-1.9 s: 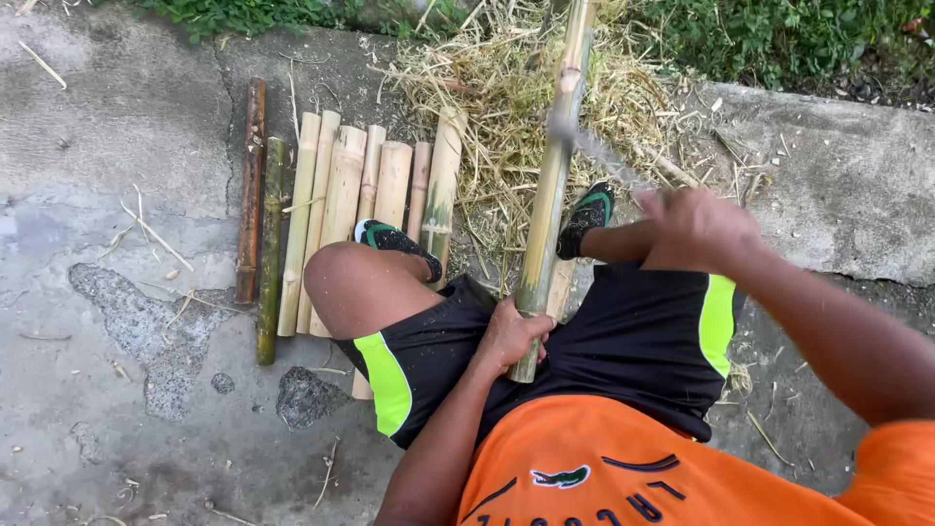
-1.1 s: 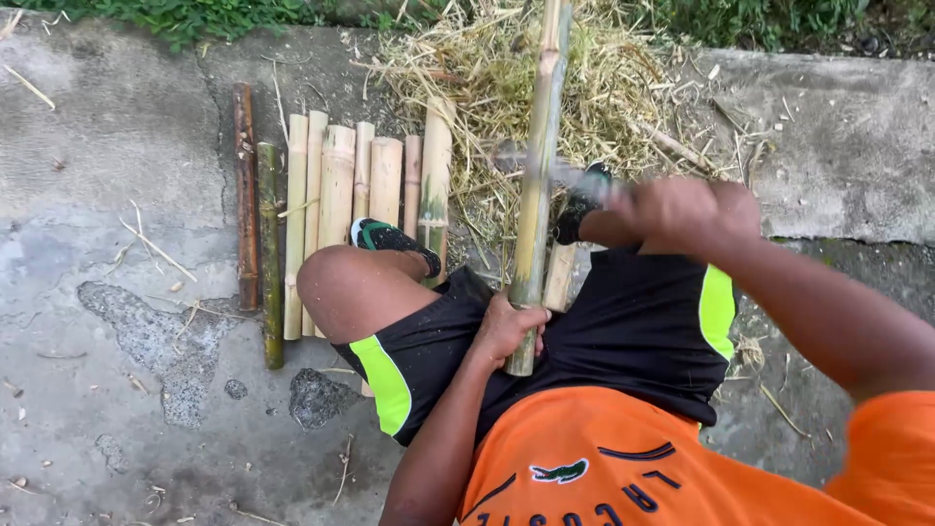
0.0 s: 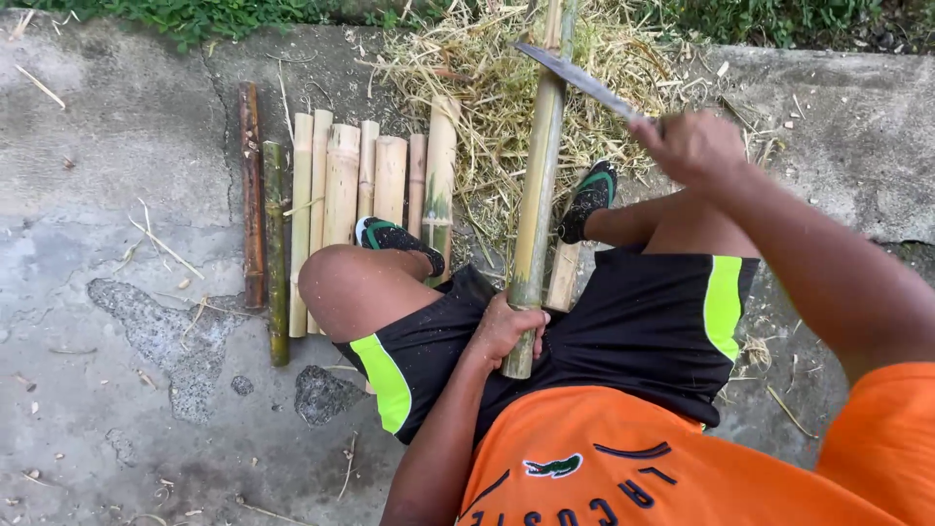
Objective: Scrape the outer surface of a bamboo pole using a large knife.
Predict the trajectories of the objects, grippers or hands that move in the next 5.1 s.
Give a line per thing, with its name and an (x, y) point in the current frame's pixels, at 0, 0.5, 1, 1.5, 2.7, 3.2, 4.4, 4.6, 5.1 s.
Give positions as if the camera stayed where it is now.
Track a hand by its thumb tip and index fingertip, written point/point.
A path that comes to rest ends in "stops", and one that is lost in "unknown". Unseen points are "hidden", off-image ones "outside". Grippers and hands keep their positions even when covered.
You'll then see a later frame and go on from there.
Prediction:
long bamboo pole: (538, 187) (534, 187) (532, 191) (535, 188) (532, 199) (531, 205) (541, 202) stops
large knife: (602, 95) (592, 97) (588, 114) (604, 139) (576, 248) (580, 219) (582, 195) (591, 244) (581, 227)
left hand: (546, 317)/(543, 304) (543, 313)/(539, 306) (541, 319)/(538, 314) (541, 319)/(539, 314) (538, 329)/(535, 321) (537, 331)/(537, 318) (539, 334)/(545, 320) stops
right hand: (635, 149)/(664, 161) (629, 154)/(648, 152) (631, 176)/(633, 159) (639, 165)/(666, 195) (604, 261)/(644, 256) (608, 229)/(638, 225) (630, 241)/(627, 217) (619, 279)/(643, 264) (612, 269)/(642, 248)

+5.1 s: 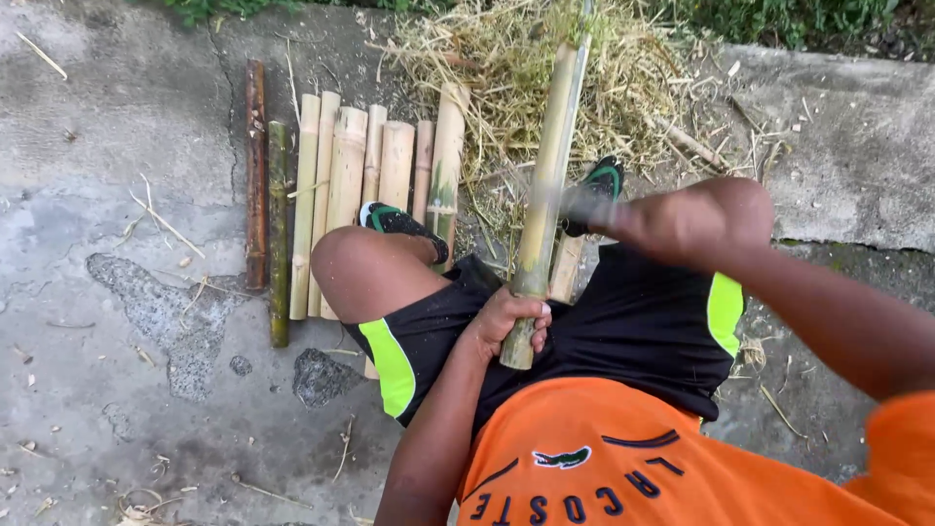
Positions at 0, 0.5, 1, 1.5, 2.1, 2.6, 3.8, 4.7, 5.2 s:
long bamboo pole: (548, 183) (547, 187) (551, 187) (548, 188) (536, 184) (544, 189) (568, 194) (570, 200) (560, 209)
large knife: (587, 209) (629, 125) (626, 82) (616, 91) (571, 191) (685, 79) (707, 91) (646, 193) (608, 212)
left hand: (544, 310)/(551, 296) (544, 312)/(549, 300) (543, 313)/(552, 299) (547, 323)/(545, 319) (540, 324)/(537, 323) (539, 279)/(546, 295) (588, 298)/(552, 269) (579, 299)/(563, 290) (579, 300)/(562, 294)
right hand: (616, 251)/(647, 232) (645, 169)/(676, 183) (659, 125)/(692, 156) (656, 146)/(687, 167) (613, 214)/(628, 203) (696, 121)/(683, 163) (671, 157)/(673, 175) (656, 271)/(670, 268) (641, 262)/(657, 267)

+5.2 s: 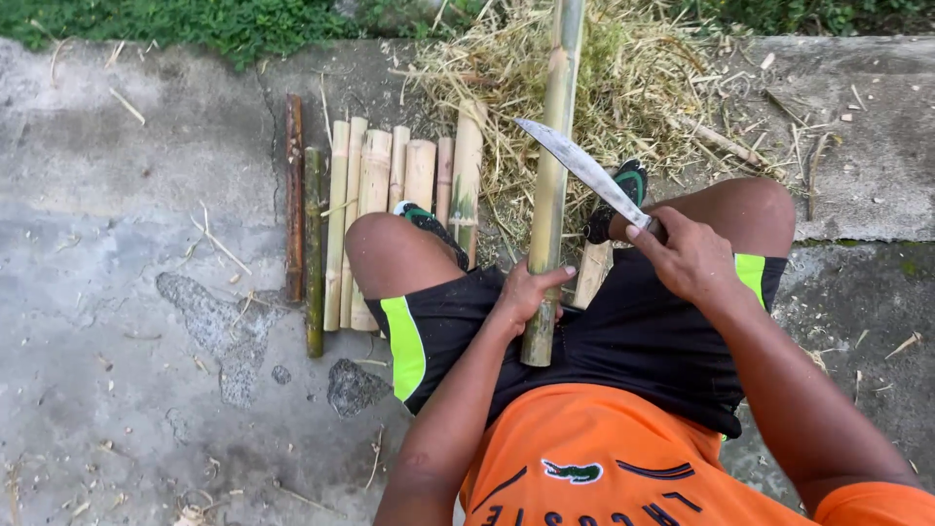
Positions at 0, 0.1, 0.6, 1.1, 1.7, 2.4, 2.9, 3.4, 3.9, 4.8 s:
long bamboo pole: (552, 181) (548, 181) (551, 175) (542, 176) (543, 175) (548, 182) (547, 190) (542, 199) (545, 188) (543, 189)
large knife: (599, 180) (601, 183) (579, 246) (587, 241) (605, 182) (581, 271) (570, 264) (591, 166) (600, 79) (583, 156)
left hand: (572, 270)/(560, 267) (571, 265)/(558, 265) (565, 242)/(558, 239) (553, 248)/(549, 251) (564, 261)/(555, 264) (574, 281)/(565, 285) (572, 284)/(563, 275) (573, 292)/(552, 260) (567, 298)/(548, 270) (552, 306)/(549, 283)
right hand: (632, 228)/(655, 234) (630, 228)/(657, 236) (610, 270)/(648, 275) (615, 270)/(658, 280) (635, 211)/(671, 219) (615, 287)/(659, 277) (604, 281)/(650, 275) (630, 196)/(665, 209) (632, 111)/(681, 141) (609, 191)/(654, 203)

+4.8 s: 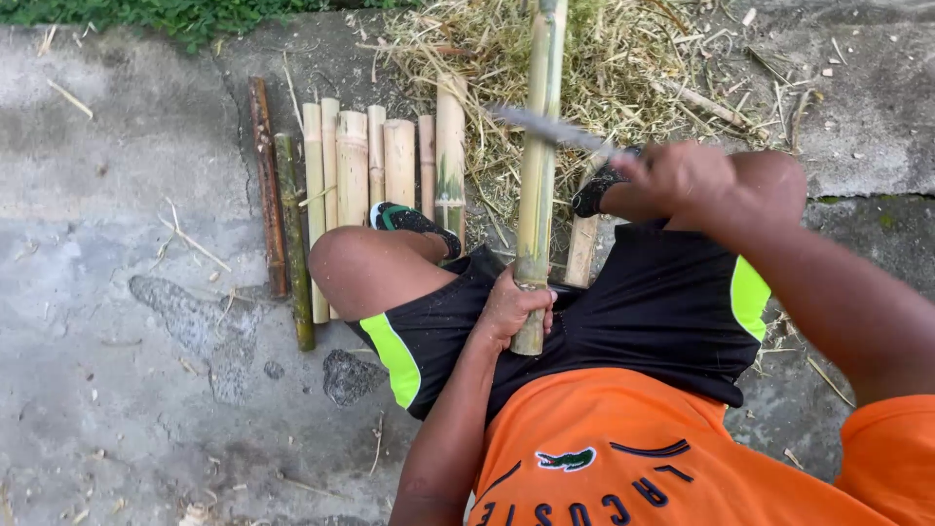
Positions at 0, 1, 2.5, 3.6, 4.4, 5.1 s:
large knife: (576, 139) (607, 67) (606, 78) (581, 219) (604, 43) (562, 280)
left hand: (554, 295)/(549, 272) (551, 302)/(546, 281) (553, 309)/(549, 287) (543, 309)/(542, 282) (546, 298)/(550, 272) (542, 324)/(544, 303)
right hand: (605, 174)/(649, 183) (646, 117)/(686, 144) (640, 155)/(669, 147) (605, 238)/(650, 240) (648, 113)/(689, 148) (611, 287)/(646, 270)

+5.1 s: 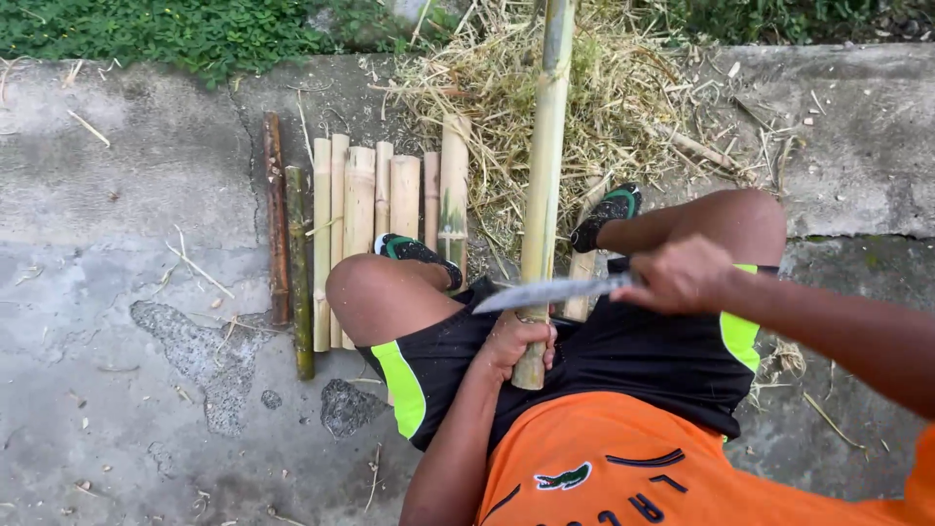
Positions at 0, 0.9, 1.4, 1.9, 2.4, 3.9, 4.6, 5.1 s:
long bamboo pole: (544, 193) (543, 183) (539, 186) (535, 177) (514, 178) (511, 196) stops
large knife: (570, 289) (599, 114) (609, 67) (632, 15) (612, 80) (535, 249) (583, 139) (584, 147)
left hand: (551, 332)/(553, 313) (556, 330)/(551, 310) (555, 328)/(548, 309) (559, 321)/(550, 301) (557, 281)/(533, 270) (554, 302)/(534, 284) (569, 268)/(531, 251) (569, 269)/(539, 258)
right hand: (617, 294)/(651, 278) (626, 129)/(658, 123) (635, 87)/(675, 101) (660, 44)/(712, 71) (625, 122)/(664, 153) (570, 235)/(592, 232) (601, 182)/(604, 212) (599, 191)/(608, 222)

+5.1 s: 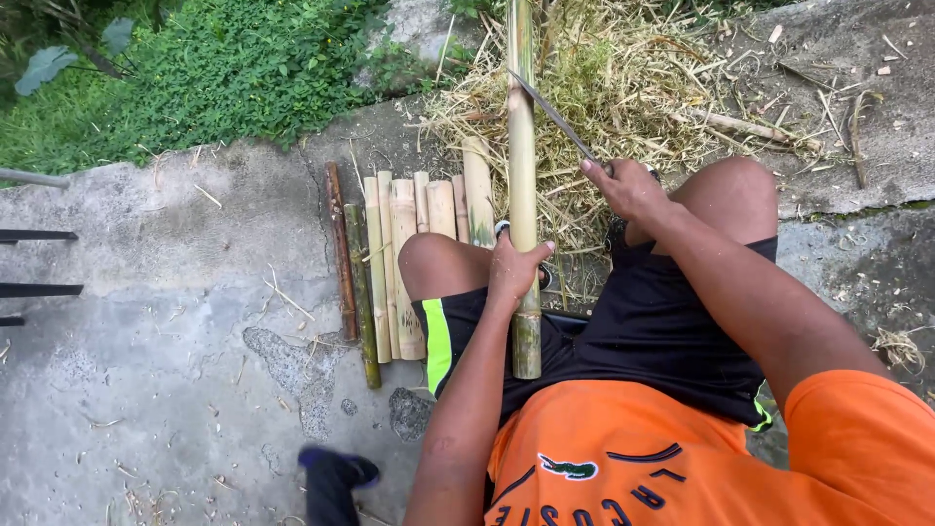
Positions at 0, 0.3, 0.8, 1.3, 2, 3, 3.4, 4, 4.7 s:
large knife: (562, 126) (561, 121) (556, 116) (556, 120) (555, 125) (544, 130) (539, 113) (518, 95) (515, 94)
left hand: (553, 244)/(529, 238) (555, 240)/(532, 231) (552, 236)/(531, 227) (547, 239)/(524, 232) (539, 242)/(517, 234) (553, 234)/(547, 235) (497, 156)/(496, 167) (464, 94)/(479, 101) (460, 84)/(476, 92)
right hand: (583, 165)/(605, 195) (583, 162)/(605, 189) (574, 152)/(596, 181) (575, 154)/(595, 184) (578, 161)/(600, 188) (576, 165)/(592, 182) (569, 139)/(595, 154) (539, 103)/(589, 115) (549, 114)/(598, 124)

